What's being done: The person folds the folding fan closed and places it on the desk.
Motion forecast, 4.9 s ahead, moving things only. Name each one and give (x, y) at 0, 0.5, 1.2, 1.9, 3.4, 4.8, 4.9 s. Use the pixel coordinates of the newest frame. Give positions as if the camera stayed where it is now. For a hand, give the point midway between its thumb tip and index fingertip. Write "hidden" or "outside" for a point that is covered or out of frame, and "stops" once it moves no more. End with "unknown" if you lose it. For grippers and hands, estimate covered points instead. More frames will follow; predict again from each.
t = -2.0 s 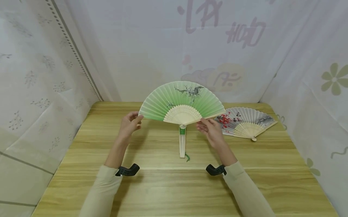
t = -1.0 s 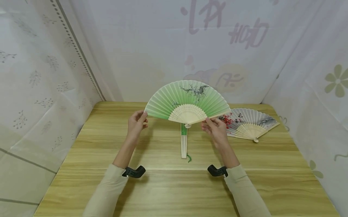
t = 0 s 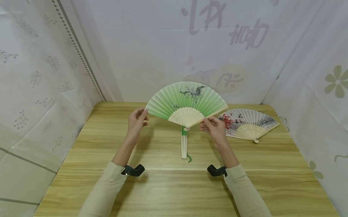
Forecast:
green folding fan: (187, 104) (186, 105) (186, 107) (185, 109) (185, 111) (183, 113) (183, 113)
left hand: (142, 110) (143, 109) (144, 109) (146, 108) (150, 107) (153, 106) (154, 106)
right hand: (200, 120) (198, 120) (197, 120) (195, 121) (194, 121) (190, 122) (189, 122)

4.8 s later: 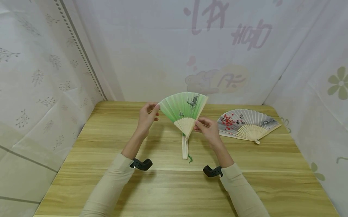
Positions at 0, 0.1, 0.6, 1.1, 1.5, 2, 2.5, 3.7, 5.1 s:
green folding fan: (185, 113) (184, 113) (184, 115) (184, 115) (184, 116) (183, 118) (183, 118) (182, 121) (183, 123)
left hand: (155, 105) (155, 105) (157, 105) (160, 103) (162, 103) (164, 102) (165, 103) (166, 105) (175, 117)
right hand: (191, 122) (191, 122) (189, 123) (188, 124) (187, 124) (185, 124) (185, 125) (182, 128) (182, 129)

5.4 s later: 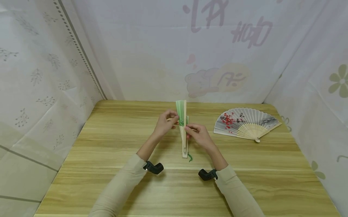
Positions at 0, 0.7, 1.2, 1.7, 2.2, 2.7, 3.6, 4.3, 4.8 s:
green folding fan: (182, 123) (184, 123) (183, 123) (182, 123) (181, 126) (176, 128) (168, 133) (163, 136) (163, 137)
left hand: (174, 117) (178, 121) (178, 123) (177, 123) (175, 125) (170, 128) (161, 132) (156, 136) (155, 137)
right hand: (180, 128) (181, 126) (181, 127) (180, 126) (179, 127) (176, 129) (167, 133) (162, 136) (161, 137)

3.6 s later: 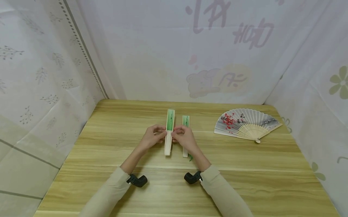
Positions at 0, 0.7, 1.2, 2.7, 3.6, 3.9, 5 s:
green folding fan: (169, 132) (165, 135) stops
left hand: (162, 132) (157, 136) (156, 137) (157, 135) (176, 131) (184, 130) (208, 134)
right hand: (168, 133) (163, 135) (162, 137) (165, 134) (189, 129) (200, 130) (229, 137)

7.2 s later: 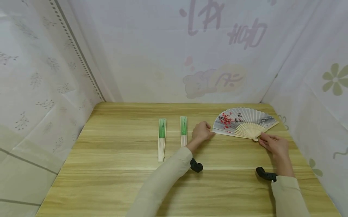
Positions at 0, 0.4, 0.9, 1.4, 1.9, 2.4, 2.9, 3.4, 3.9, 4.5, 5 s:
white folding fan with red blossoms: (247, 122) (247, 123) (247, 123) (247, 123) (246, 122) (229, 113) (202, 112) (198, 112) (196, 111) (194, 112) (193, 113)
left hand: (209, 132) (209, 131) (210, 132) (210, 132) (206, 129) (183, 120) (157, 119) (151, 121) (150, 119) (149, 117) (150, 115)
right hand: (259, 135) (257, 134) (257, 134) (257, 133) (256, 135) (236, 131) (212, 130) (208, 128) (207, 127) (205, 126) (204, 126)

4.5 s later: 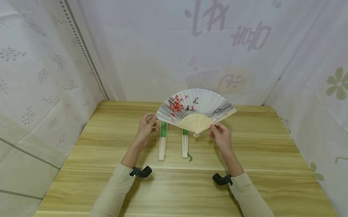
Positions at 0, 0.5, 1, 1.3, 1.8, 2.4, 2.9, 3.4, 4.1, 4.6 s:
white folding fan with red blossoms: (196, 112) (195, 113) (196, 114) (195, 115) (195, 115) (195, 116) (194, 117) (193, 118) stops
left hand: (152, 116) (152, 114) (154, 114) (155, 113) (156, 110) (158, 107) (160, 107) (161, 107) (163, 106) (165, 106)
right hand: (207, 126) (205, 126) (205, 126) (204, 126) (204, 127) (203, 128) (201, 128) stops

